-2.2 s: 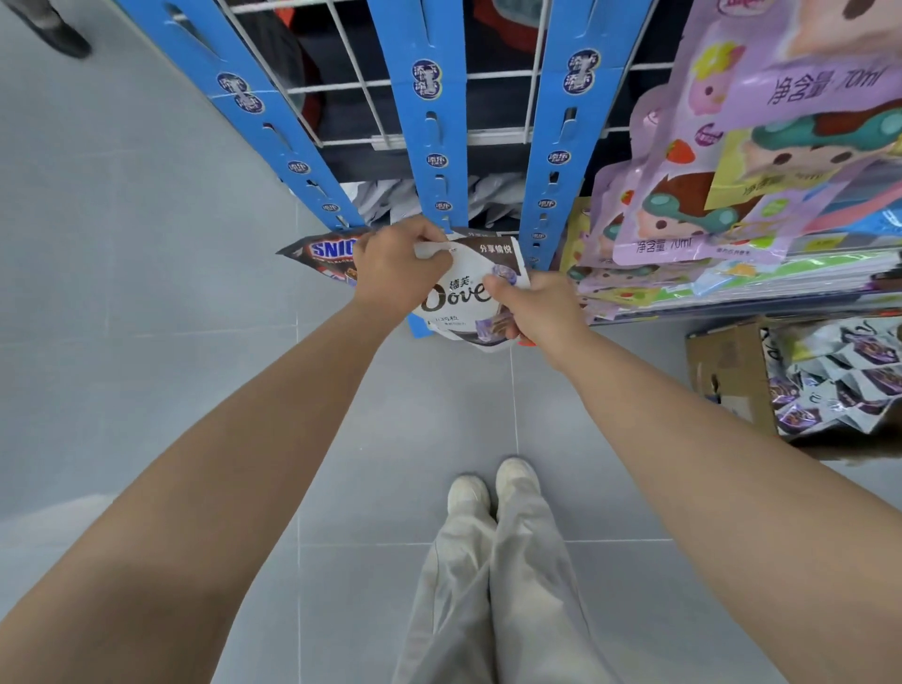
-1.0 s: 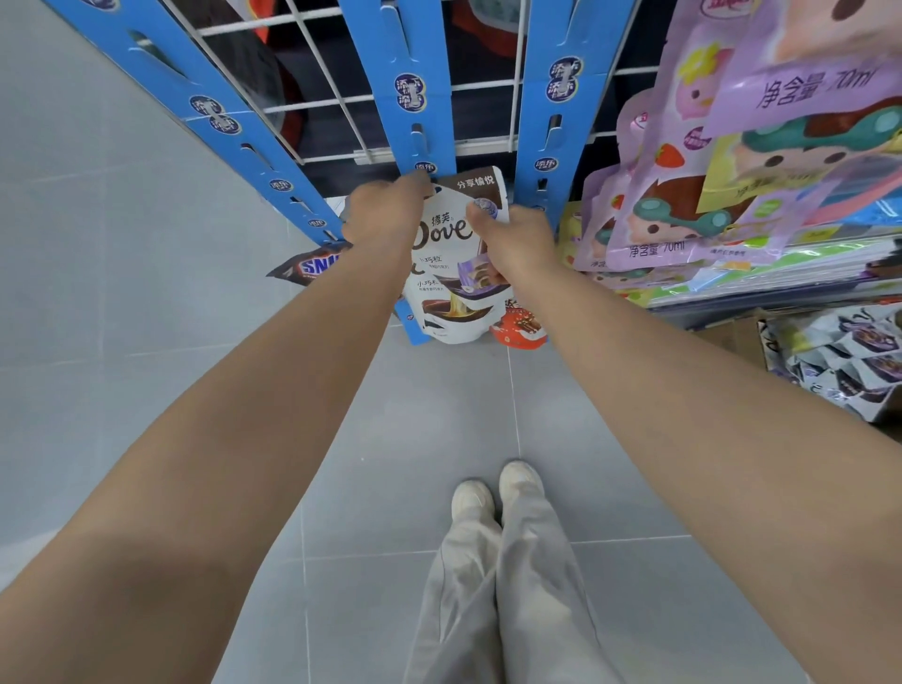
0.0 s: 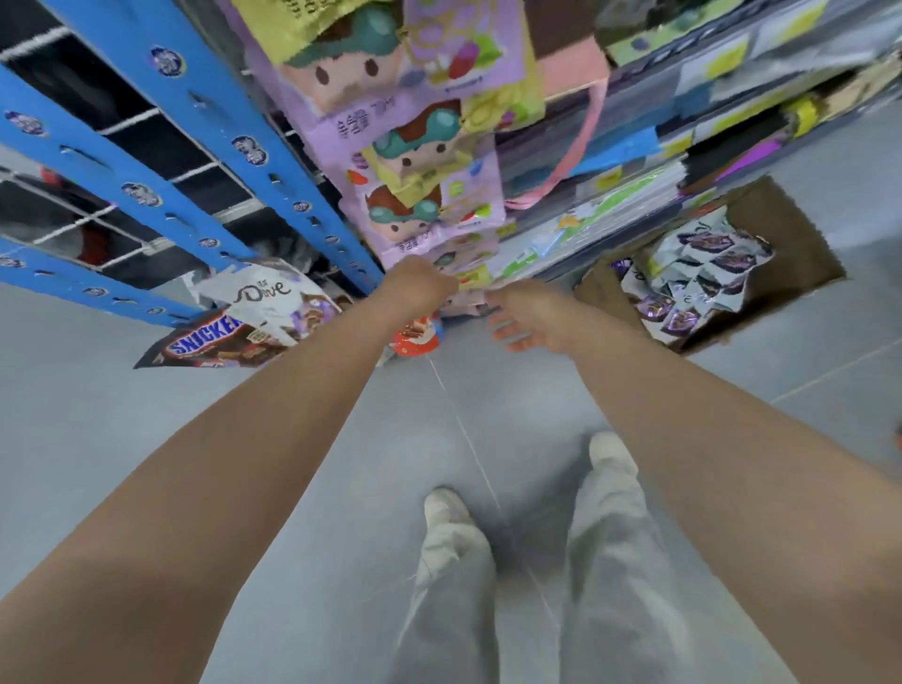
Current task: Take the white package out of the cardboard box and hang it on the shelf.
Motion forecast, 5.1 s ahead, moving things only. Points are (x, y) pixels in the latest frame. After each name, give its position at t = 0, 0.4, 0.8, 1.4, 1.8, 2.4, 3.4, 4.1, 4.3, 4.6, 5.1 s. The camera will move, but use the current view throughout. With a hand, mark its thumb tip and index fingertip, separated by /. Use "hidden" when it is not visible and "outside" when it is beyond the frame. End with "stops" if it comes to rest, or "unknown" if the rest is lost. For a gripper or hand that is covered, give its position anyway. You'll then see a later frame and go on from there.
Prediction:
white Dove pouch with purple picture: hidden (632, 303) (632, 303) (640, 311) (666, 311) (713, 259) (553, 539) (240, 445) (207, 360) (184, 303) (133, 249)
white Dove pouch with purple picture: hidden hidden (734, 286) (685, 313) (698, 298) (747, 248) (609, 282) (288, 258) (272, 204) (326, 219) (333, 276)
left hand: (446, 285)/(443, 298) (681, 240)/(669, 237) (685, 264)/(685, 260) (627, 298)/(606, 283) (646, 301)/(640, 302) (690, 265)/(702, 261) (374, 469)/(315, 442) (181, 324)/(114, 339) (171, 288)/(153, 290) (176, 261)/(178, 271) (126, 223)/(159, 223)
right hand: (476, 295)/(482, 310) (743, 273)/(717, 284) (750, 290)/(736, 295) (700, 292)/(696, 297) (695, 300)/(699, 302) (773, 263)/(765, 268) (585, 414)/(568, 371) (305, 354)/(297, 325) (283, 300)/(274, 275) (322, 242)/(328, 230) (361, 260)/(380, 271)

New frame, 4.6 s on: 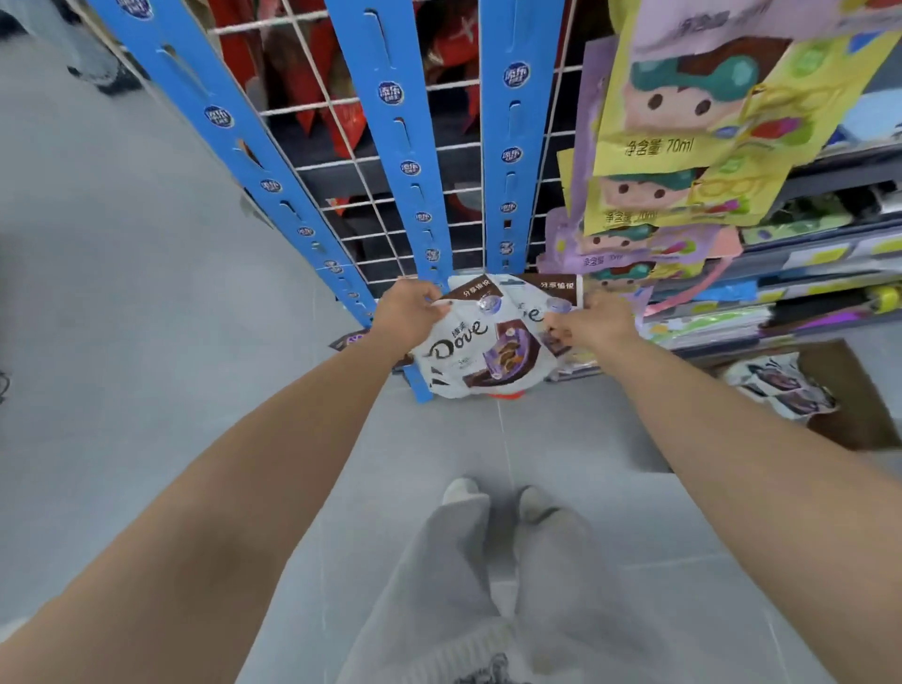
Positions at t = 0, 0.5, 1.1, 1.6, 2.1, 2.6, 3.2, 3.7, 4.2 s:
white Dove pouch with purple picture: (479, 338) (445, 296) (454, 286) (454, 289) (438, 307) (414, 331) stops
white Dove pouch with purple picture: (547, 306) (527, 339) (511, 335) (500, 343) (506, 339) (479, 323) (442, 294) (451, 278) (434, 296)
left hand: (446, 303)/(443, 309) (414, 269)/(423, 271) (420, 271)/(424, 270) (438, 268)/(424, 278) (433, 274)/(406, 287) (424, 273)/(425, 283) (404, 244)/(404, 245) (404, 222)/(412, 237) (379, 252)/(383, 245)
right hand: (544, 320)/(546, 313) (552, 334)/(561, 344) (537, 327)/(542, 323) (527, 337)/(534, 331) (527, 329)/(532, 321) (505, 310)/(512, 306) (456, 276)/(466, 291) (461, 251)/(475, 278) (458, 289)/(470, 297)

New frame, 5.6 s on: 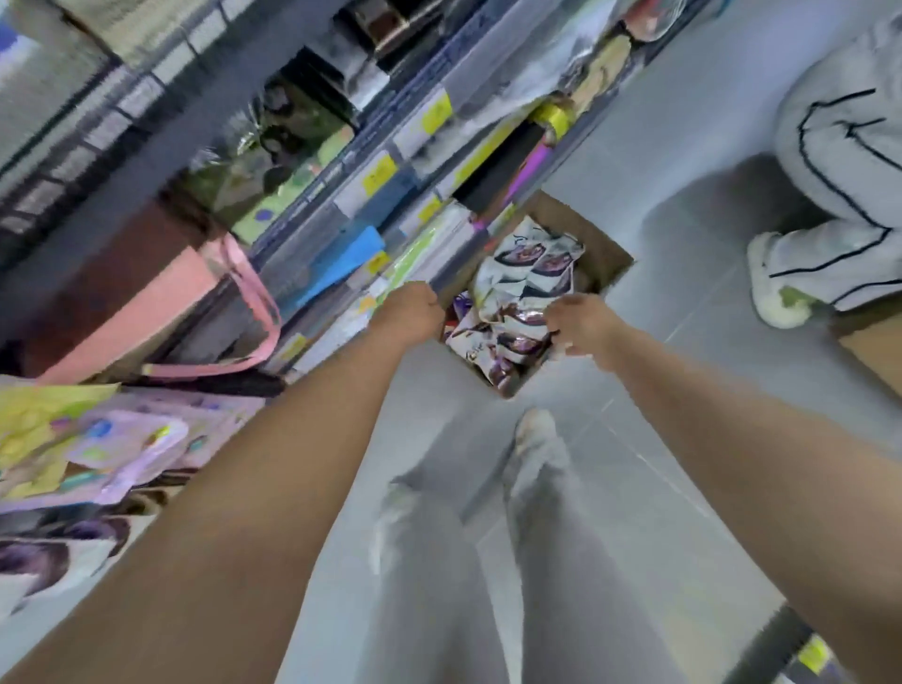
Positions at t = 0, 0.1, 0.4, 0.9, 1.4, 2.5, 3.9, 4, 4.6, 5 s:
white Dove pouch with purple picture: (519, 251) (519, 251) (519, 251) (519, 251) (533, 252) (417, 355) outside outside outside outside
white Dove pouch with purple picture: (555, 264) (555, 264) (555, 264) (558, 258) (558, 257) (497, 262) outside outside outside outside
left hand: (436, 309)/(432, 309) (466, 295)/(458, 297) (497, 276)/(489, 276) (524, 284)/(518, 257) (513, 276)/(526, 253) (344, 347)/(341, 315) outside outside outside outside
right hand: (543, 315)/(535, 312) (571, 300)/(562, 301) (577, 297)/(571, 301) (555, 272)/(552, 274) (536, 254)/(543, 274) (534, 277)/(533, 284) outside outside outside outside

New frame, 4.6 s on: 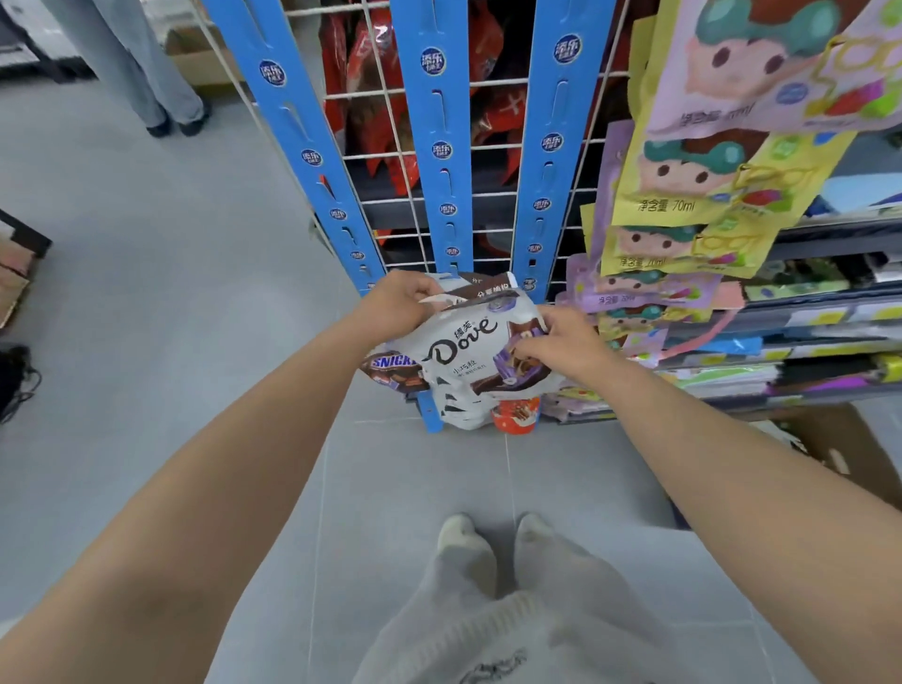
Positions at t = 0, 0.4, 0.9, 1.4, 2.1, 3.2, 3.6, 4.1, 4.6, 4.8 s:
white Dove pouch with purple picture: (458, 299) (468, 273) (478, 260) (460, 280) hidden (460, 334) (460, 334) hidden hidden hidden
white Dove pouch with purple picture: (482, 346) (521, 345) (529, 338) (537, 331) (484, 269) (475, 271) (458, 269) (420, 295) stops
left hand: (441, 300)/(446, 308) (434, 230)/(438, 230) (442, 223)/(448, 235) (453, 223)/(436, 236) (430, 189)/(437, 181) (426, 179)/(430, 195) (395, 195)/(402, 179) (588, 321)/(571, 326) (821, 400)/(797, 393) (824, 401)/(810, 402)
right hand: (513, 352)/(508, 342) (551, 345)/(557, 332) (554, 332)/(565, 329) (560, 335)/(562, 323) (500, 273)/(504, 271) (506, 257)/(512, 281) (491, 258)/(492, 231) (660, 331)/(644, 331) outside outside

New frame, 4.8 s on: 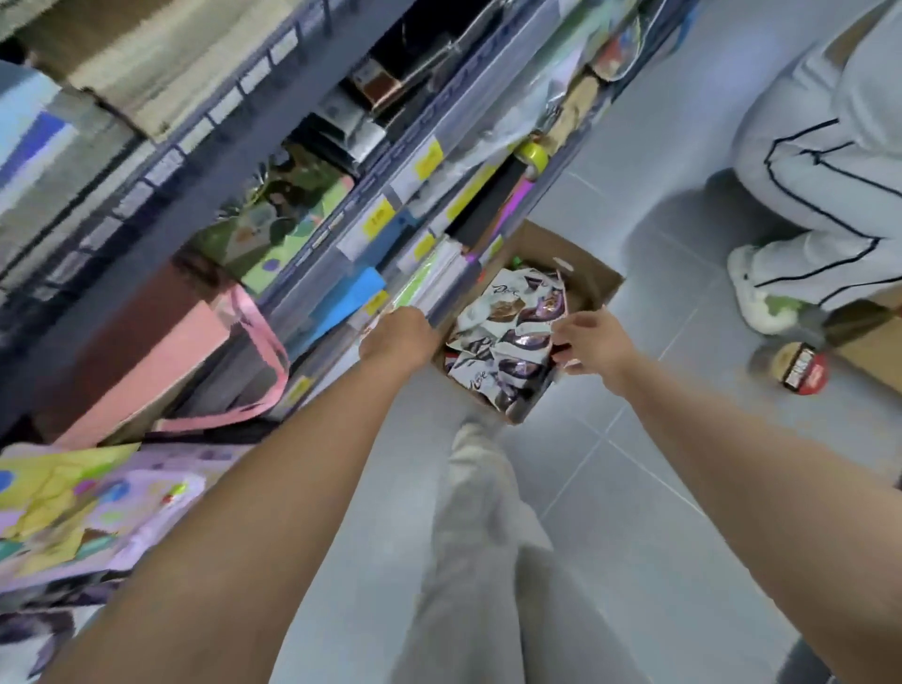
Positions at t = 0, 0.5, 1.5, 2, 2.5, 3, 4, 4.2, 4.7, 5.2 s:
white Dove pouch with gold picture: (500, 300) (500, 300) (516, 296) (500, 256) (479, 442) outside hidden hidden hidden hidden
white Dove pouch with purple picture: (544, 299) (544, 299) (537, 296) (528, 231) (474, 307) outside outside outside outside outside
left hand: (420, 331)/(420, 333) (504, 302)/(499, 298) (513, 322)/(517, 303) (507, 308)/(512, 273) (395, 397)/(325, 328) outside unknown
right hand: (559, 329)/(549, 332) (555, 303)/(553, 305) (532, 301)/(534, 303) (509, 248)/(515, 260) (485, 380)/(481, 362) outside outside outside outside outside

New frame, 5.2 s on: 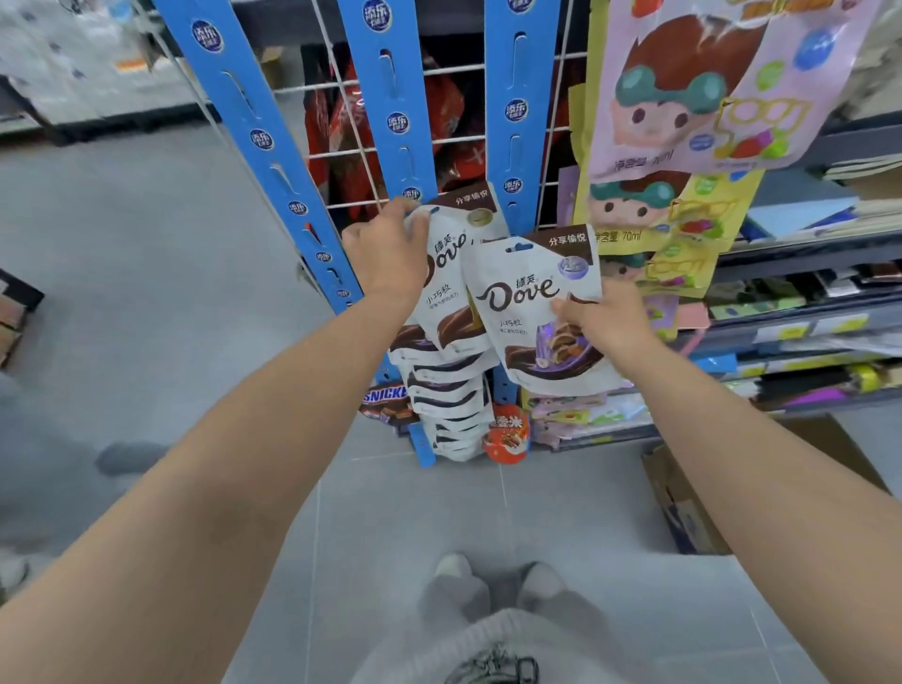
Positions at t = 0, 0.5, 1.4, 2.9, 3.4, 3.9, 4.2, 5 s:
white Dove pouch with gold picture: (450, 275) (446, 279) (450, 272) (381, 332) (381, 332) (381, 332) (381, 332) hidden
white Dove pouch with purple picture: (543, 310) (537, 308) (535, 309) (461, 275) (434, 237) (442, 246) (440, 263) (453, 286)
left hand: (415, 204)/(411, 206) (418, 216)/(406, 221) (420, 204)/(422, 209) (417, 199)/(422, 192) (382, 141)/(392, 141) (395, 161)/(407, 185) (388, 181)/(396, 184) (746, 389)/(747, 394)
right hand: (553, 300)/(551, 287) (548, 297)/(548, 284) (548, 298)/(546, 286) (471, 264)/(471, 254) (480, 236)/(479, 246) (490, 243)/(488, 255) (489, 263)/(489, 275) (784, 439)/(780, 441)

